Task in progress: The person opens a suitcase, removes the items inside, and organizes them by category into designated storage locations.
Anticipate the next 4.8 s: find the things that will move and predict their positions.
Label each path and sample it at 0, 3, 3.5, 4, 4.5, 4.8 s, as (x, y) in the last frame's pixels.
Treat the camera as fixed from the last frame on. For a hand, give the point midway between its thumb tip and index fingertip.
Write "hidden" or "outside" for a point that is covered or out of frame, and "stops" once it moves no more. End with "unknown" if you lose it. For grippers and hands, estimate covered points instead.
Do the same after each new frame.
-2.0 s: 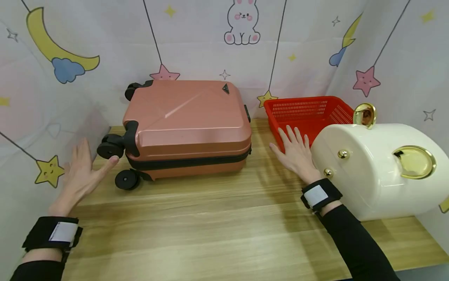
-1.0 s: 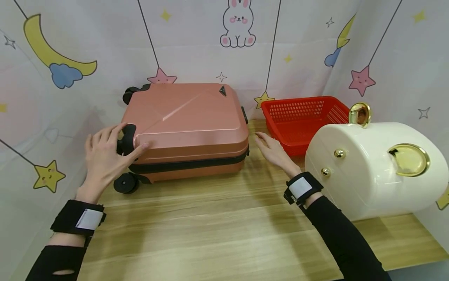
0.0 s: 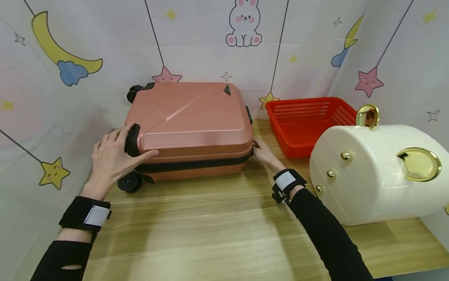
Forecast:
pink hard-shell suitcase: (189, 129) (194, 149) stops
right hand: (245, 141) (163, 207) (162, 206) (162, 204) stops

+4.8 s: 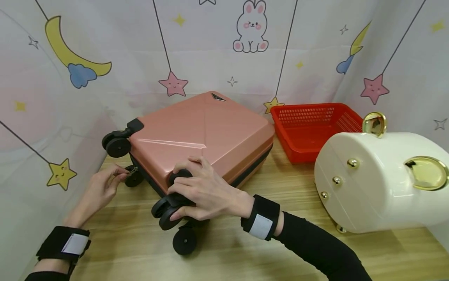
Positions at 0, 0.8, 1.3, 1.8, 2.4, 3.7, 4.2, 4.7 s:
left hand: (125, 173) (144, 196) (157, 210) (162, 211) (165, 218) (165, 214) (152, 191) (166, 194)
right hand: (169, 204) (169, 205) (168, 204) (170, 200) (194, 181) (209, 209) (200, 224) (195, 222)

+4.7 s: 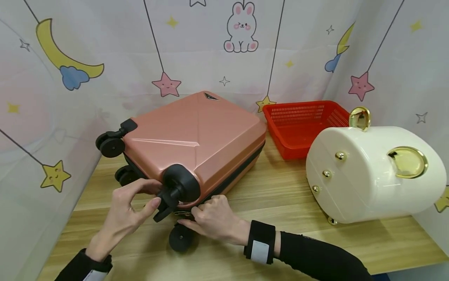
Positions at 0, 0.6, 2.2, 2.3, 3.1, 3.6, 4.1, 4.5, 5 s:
left hand: (161, 192) (175, 196) (164, 216) (170, 212) (172, 210) (174, 215) (186, 222) (180, 219) (175, 201)
right hand: (190, 219) (187, 215) (187, 215) (187, 216) (192, 219) (183, 220) (184, 225) (194, 220) (196, 221)

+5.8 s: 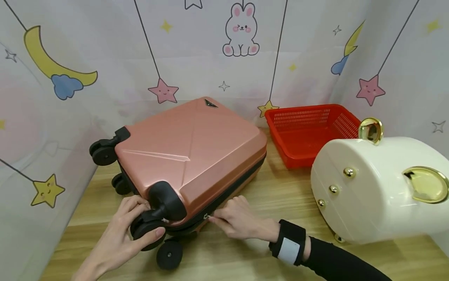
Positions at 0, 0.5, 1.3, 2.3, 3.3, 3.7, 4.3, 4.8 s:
left hand: (159, 224) (122, 217) (120, 174) (241, 181) (239, 180) (241, 183) (241, 182) (239, 179)
right hand: (215, 220) (263, 187) (253, 213) (255, 208) (262, 178) (263, 194) (258, 178) (258, 189)

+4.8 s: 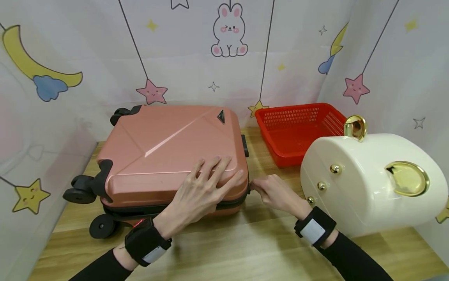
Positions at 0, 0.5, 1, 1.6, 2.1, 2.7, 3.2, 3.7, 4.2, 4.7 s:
pink hard-shell suitcase: (174, 160) (171, 161) (167, 164) (164, 165) (162, 165) (157, 166) stops
left hand: (229, 179) (227, 181) (224, 189) (223, 191) (227, 194) (221, 197) (222, 193) (220, 195) (221, 196) (219, 191)
right hand: (249, 188) (247, 175) (241, 187) (238, 196) (238, 181) (234, 182) (235, 196) (232, 190) (231, 210) (234, 187)

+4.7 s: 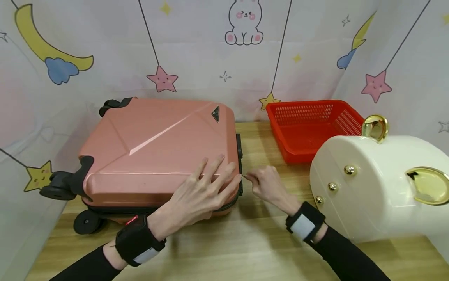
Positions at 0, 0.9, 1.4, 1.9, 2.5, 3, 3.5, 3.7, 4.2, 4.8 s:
pink hard-shell suitcase: (163, 157) (156, 156) (154, 156) (166, 155) stops
left hand: (225, 185) (216, 187) (218, 185) (217, 194) (222, 190) (221, 193) (220, 189) (220, 191) (221, 187) (222, 193)
right hand: (241, 181) (235, 181) (234, 183) (238, 208) (242, 179) (245, 184) (245, 175) (244, 177) (244, 177) (242, 186)

